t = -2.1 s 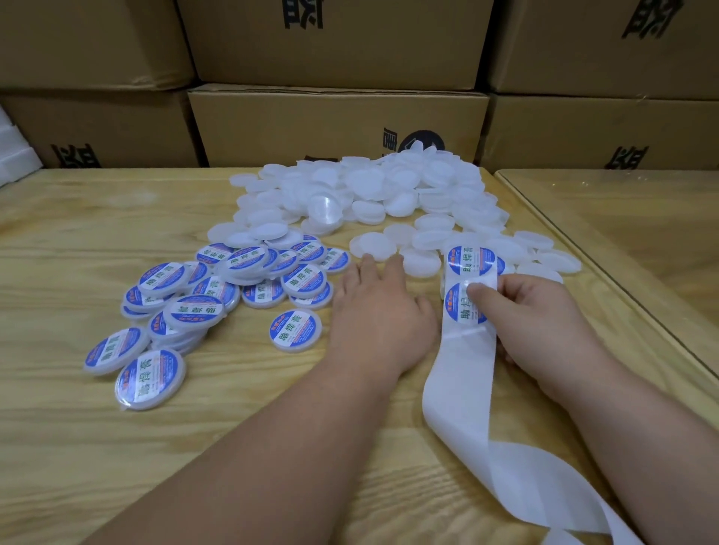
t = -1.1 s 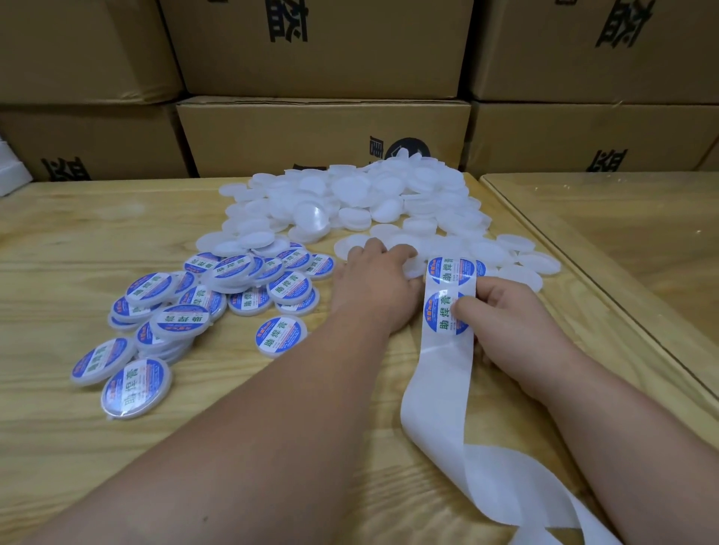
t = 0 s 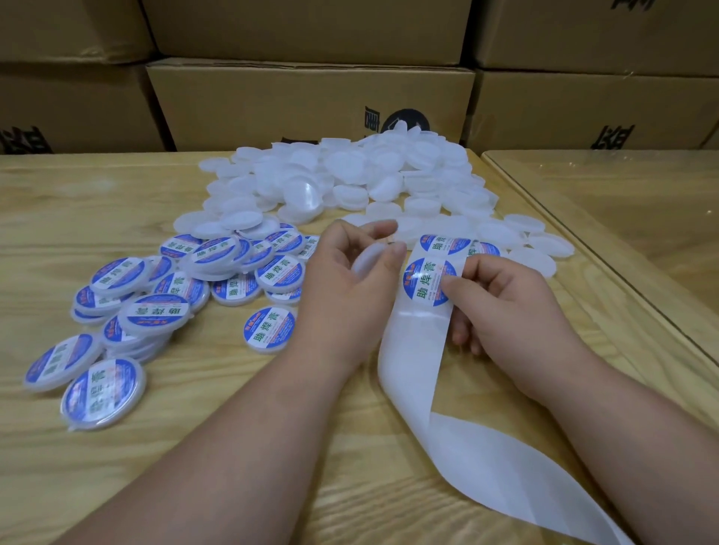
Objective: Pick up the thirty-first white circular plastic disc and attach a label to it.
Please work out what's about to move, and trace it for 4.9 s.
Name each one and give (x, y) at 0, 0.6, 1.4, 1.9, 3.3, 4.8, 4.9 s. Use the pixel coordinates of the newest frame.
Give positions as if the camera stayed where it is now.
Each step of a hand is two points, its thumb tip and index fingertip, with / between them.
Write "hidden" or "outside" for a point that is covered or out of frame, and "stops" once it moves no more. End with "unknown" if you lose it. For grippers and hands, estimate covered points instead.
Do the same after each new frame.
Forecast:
strip of backing paper with round blue labels: (413, 354) (446, 364) (448, 359) (430, 358) (404, 360) stops
white plastic disc: (370, 260) (408, 279) (407, 285) (349, 250) (375, 258) (349, 240) (342, 241)
round blue and white label: (428, 281) (440, 280) (446, 275) (402, 234) (409, 270) (352, 241) (346, 242)
left hand: (399, 245)/(380, 257) (457, 294)/(443, 276) (437, 279)/(443, 274) (377, 245)/(395, 230) (364, 221)/(404, 224) (386, 229)/(378, 214) (344, 206)/(371, 214)
right hand: (444, 277)/(442, 296) (447, 267)/(447, 288) (445, 279)/(454, 266) (460, 286)/(449, 290) (425, 279)/(434, 295) (431, 276)/(410, 277) (434, 278)/(415, 280)

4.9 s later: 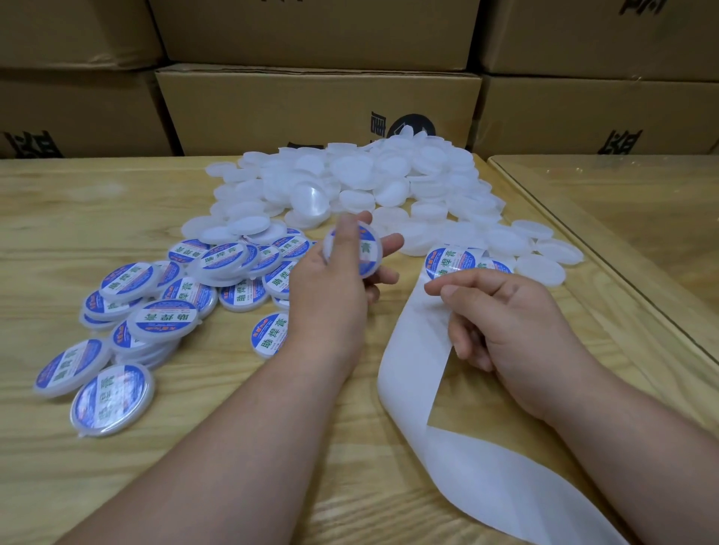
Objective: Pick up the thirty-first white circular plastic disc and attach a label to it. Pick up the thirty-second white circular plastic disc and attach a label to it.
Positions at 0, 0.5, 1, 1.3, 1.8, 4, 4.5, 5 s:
strip of backing paper with round blue labels: (413, 365) (417, 358) (416, 357) (417, 355) (435, 372) (559, 463) (540, 434) (528, 416)
white plastic disc: (353, 249) (289, 240) stops
round blue and white label: (355, 249) (289, 239) hidden hidden hidden hidden hidden hidden
left hand: (353, 213)/(380, 221) (297, 236)/(306, 234) (298, 232)/(235, 235) (366, 239)/(365, 211) (445, 291)/(454, 237) (550, 415)/(620, 443) unknown
right hand: (443, 286)/(425, 288) (479, 280)/(469, 291) (480, 285)/(466, 314) (460, 269)/(457, 306) (467, 269)/(470, 315) unknown

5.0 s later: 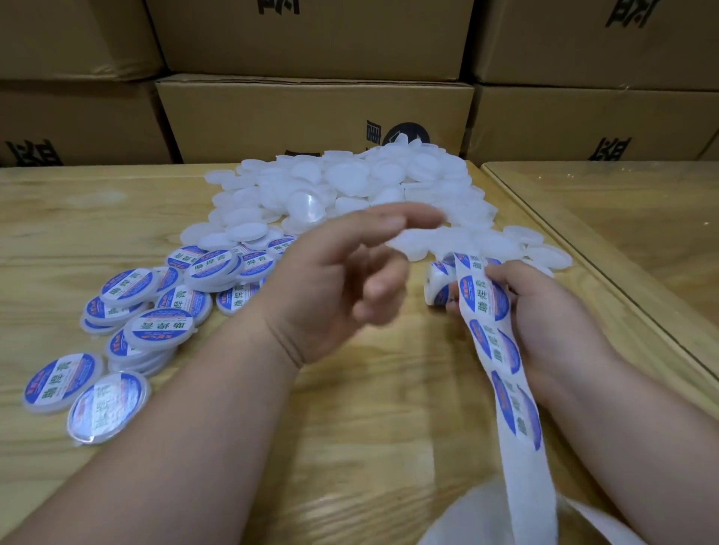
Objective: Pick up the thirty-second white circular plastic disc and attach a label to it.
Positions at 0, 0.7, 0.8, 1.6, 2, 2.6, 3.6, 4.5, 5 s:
strip of backing paper with round blue labels: (517, 416) (432, 432) (427, 437) (437, 432) (432, 430) (427, 431) (391, 423) (403, 422) (407, 423)
white plastic disc: hidden hidden hidden (387, 255) (390, 256) (366, 283) (373, 290) (392, 309) (390, 309)
round blue and white label: (517, 409) (432, 409) (428, 402) (442, 383) (436, 378) (432, 378) (417, 317) (440, 319) (430, 324)
round blue and white label: (494, 345) (446, 356) (442, 350) (455, 331) (452, 328) (449, 329) (431, 265) hidden hidden
left hand: (410, 244)/(450, 240) (387, 266)/(372, 219) (386, 260)/(375, 231) (391, 258)/(397, 242) (397, 259)/(401, 242) (396, 275)/(409, 255) (407, 271)/(414, 255) (448, 301)/(436, 285) (438, 299)/(431, 287)
right hand: (478, 274)/(454, 282) (454, 282)/(442, 294) (456, 287)/(439, 290) (464, 273)/(451, 279) (463, 273)/(452, 281) (463, 271)/(447, 279) (445, 299)/(432, 313) (446, 298)/(439, 306) (434, 307)/(434, 322)

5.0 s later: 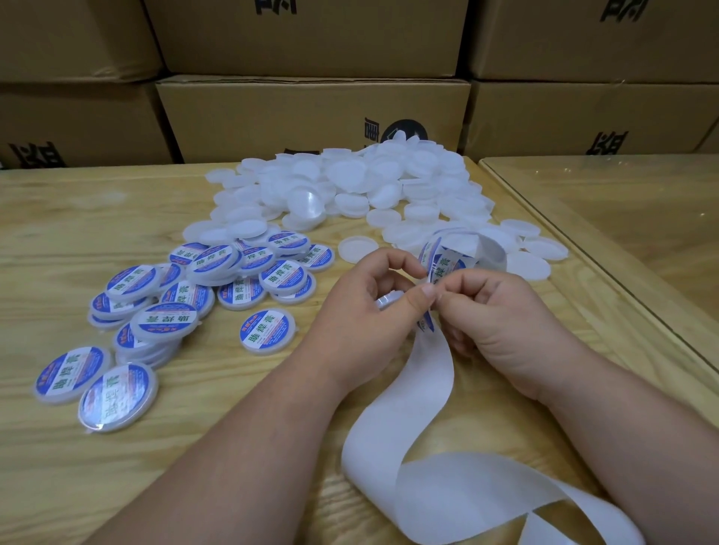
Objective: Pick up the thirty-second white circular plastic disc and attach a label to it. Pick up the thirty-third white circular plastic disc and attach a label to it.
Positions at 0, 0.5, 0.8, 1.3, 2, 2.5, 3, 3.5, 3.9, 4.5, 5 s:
strip of backing paper with round blue labels: (404, 405) (400, 404) (381, 394) (355, 389) (358, 403) (358, 403) (358, 403) (358, 403) (358, 403) (358, 403) (365, 396)
white plastic disc: (389, 300) (391, 300) (368, 284) (363, 289) (378, 292) (369, 279) (370, 277) (372, 279) (373, 278) (358, 261) (302, 239)
round blue and white label: (427, 312) (430, 315) (415, 288) (394, 248) (411, 263) (404, 268) (374, 274) (375, 279) (376, 278) (358, 261) (302, 237)
round blue and white label: hidden (442, 268) (461, 253) (449, 266) hidden hidden hidden hidden hidden hidden (447, 310)
left hand: (434, 289)/(427, 277) (441, 295)/(427, 309) (408, 278)/(413, 291) (373, 249)/(388, 248) (393, 260)/(406, 263) (353, 258)/(376, 244) (352, 257)/(377, 247) (363, 237)/(377, 241) (373, 241)/(378, 241) (383, 264)/(365, 232) (286, 236)/(278, 204)
right hand: (431, 296)/(431, 311) (441, 284)/(455, 311) (467, 285)/(459, 300) (479, 255)/(499, 285) (442, 281)/(444, 249) (428, 278)/(439, 254) (440, 269)/(425, 275) (444, 267)/(436, 271) (449, 264)/(435, 267) (457, 261)/(439, 264) (486, 257)/(487, 286)

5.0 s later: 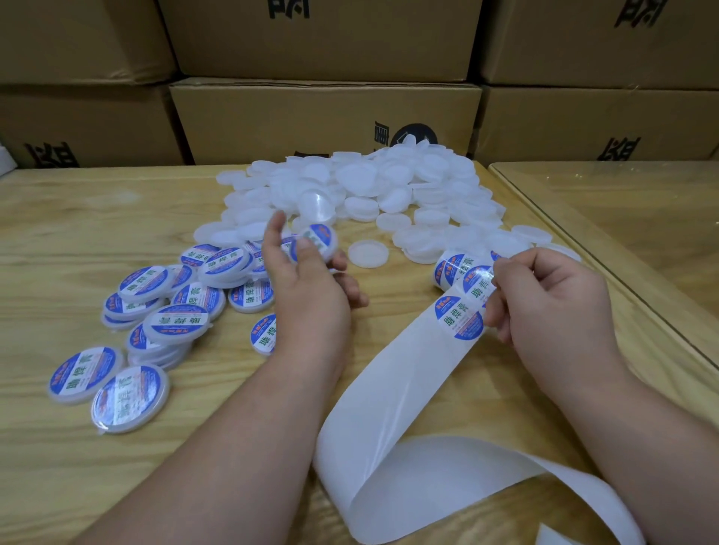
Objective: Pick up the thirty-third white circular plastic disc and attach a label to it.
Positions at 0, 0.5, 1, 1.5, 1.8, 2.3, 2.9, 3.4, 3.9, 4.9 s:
strip of backing paper with round blue labels: (380, 405) (395, 402) (426, 409) (425, 409) (421, 410) (438, 417) (411, 412) (401, 406) (392, 394) (368, 399)
white plastic disc: (315, 243) (288, 270) stops
white plastic disc: (367, 253) (367, 253) (367, 253) (367, 253) (400, 284) (403, 277) (411, 291) (415, 297) (407, 287) (381, 267)
round blue and white label: (460, 317) (465, 316) (477, 320) (477, 319) (471, 305) (457, 328) (453, 320) (458, 316) (448, 300) (436, 268)
left hand: (299, 240)/(291, 208) (386, 276)/(406, 239) (427, 304)/(405, 243) (414, 302)/(397, 245) (413, 298)/(403, 275) (417, 269)/(413, 251) (475, 315)/(442, 284) (469, 295)/(451, 291) (446, 293)/(448, 279) (418, 270)/(421, 250)
right hand: (500, 265)/(501, 294) (516, 269)/(509, 316) (536, 267)/(535, 307) (494, 275)/(503, 328) (489, 275)/(475, 290) (470, 293)/(444, 294) (454, 276)/(463, 319) (463, 286)/(458, 312) (476, 286)/(468, 310) (478, 276)/(480, 251)

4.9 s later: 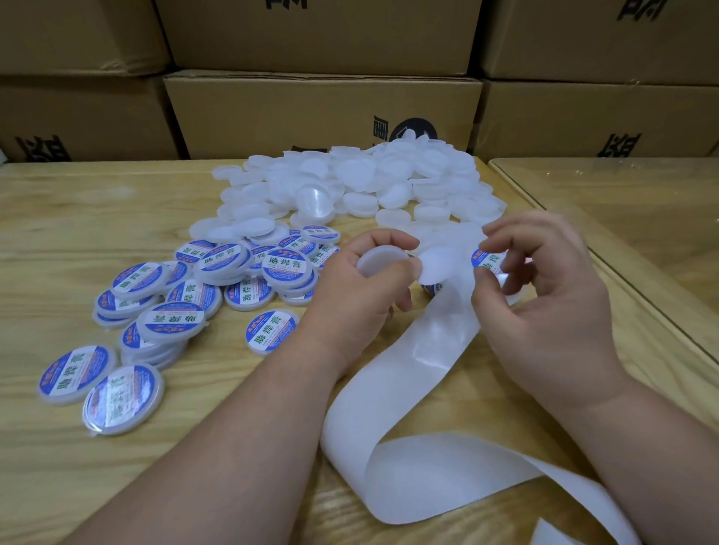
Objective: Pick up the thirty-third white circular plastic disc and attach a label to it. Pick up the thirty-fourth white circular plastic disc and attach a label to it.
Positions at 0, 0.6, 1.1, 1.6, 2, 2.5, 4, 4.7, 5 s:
strip of backing paper with round blue labels: (376, 399) (376, 399) (376, 399) (376, 399) (376, 399) (376, 399) (397, 385) (424, 387) (419, 384)
white plastic disc: (383, 263) (388, 265) (394, 262) (397, 265) (397, 267) (400, 266) (320, 245) (350, 254) (350, 254)
round blue and white label: (438, 264) (445, 267) (438, 249) (405, 261) (398, 267) (402, 266) (320, 244) hidden hidden
left hand: (420, 266)/(422, 246) (425, 269)/(428, 252) (379, 232)/(415, 231) (363, 219)/(406, 223) (377, 221)/(410, 226) (390, 222)/(420, 233) (310, 233)/(240, 226) (403, 281)/(428, 231) (452, 239)/(454, 199)
right hand: (482, 272)/(484, 247) (467, 276)/(498, 225) (469, 265)/(489, 243) (479, 262)/(479, 270) (479, 255)/(470, 272) (481, 255)/(468, 274) (528, 266)/(525, 257) (530, 267)/(519, 268) (536, 262)/(529, 270)

